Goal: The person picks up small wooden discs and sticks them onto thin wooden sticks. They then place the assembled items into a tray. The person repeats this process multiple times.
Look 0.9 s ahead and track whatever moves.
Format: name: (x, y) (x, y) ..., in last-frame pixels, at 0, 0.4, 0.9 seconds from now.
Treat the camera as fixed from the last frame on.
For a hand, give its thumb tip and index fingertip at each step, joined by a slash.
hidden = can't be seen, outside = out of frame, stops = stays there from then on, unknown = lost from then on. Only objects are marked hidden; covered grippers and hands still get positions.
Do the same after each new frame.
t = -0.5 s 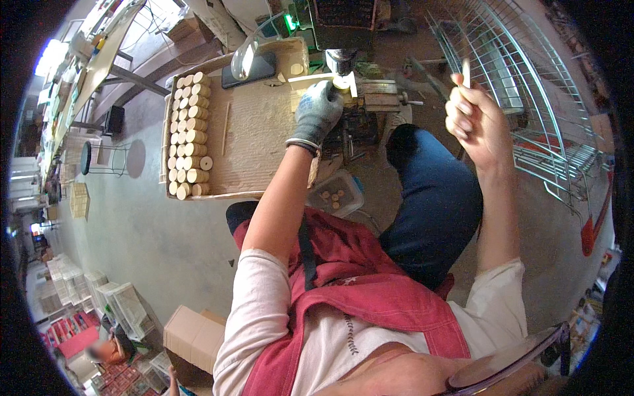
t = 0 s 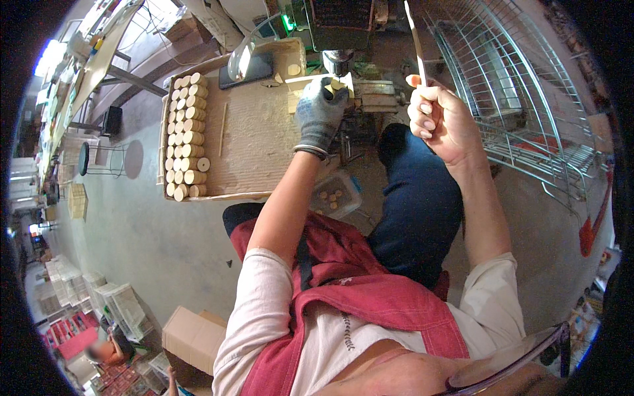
small wooden disc: (336, 86) (334, 87) (320, 89)
left hand: (345, 90)/(330, 82) (341, 91)/(329, 81) (323, 98)/(312, 90)

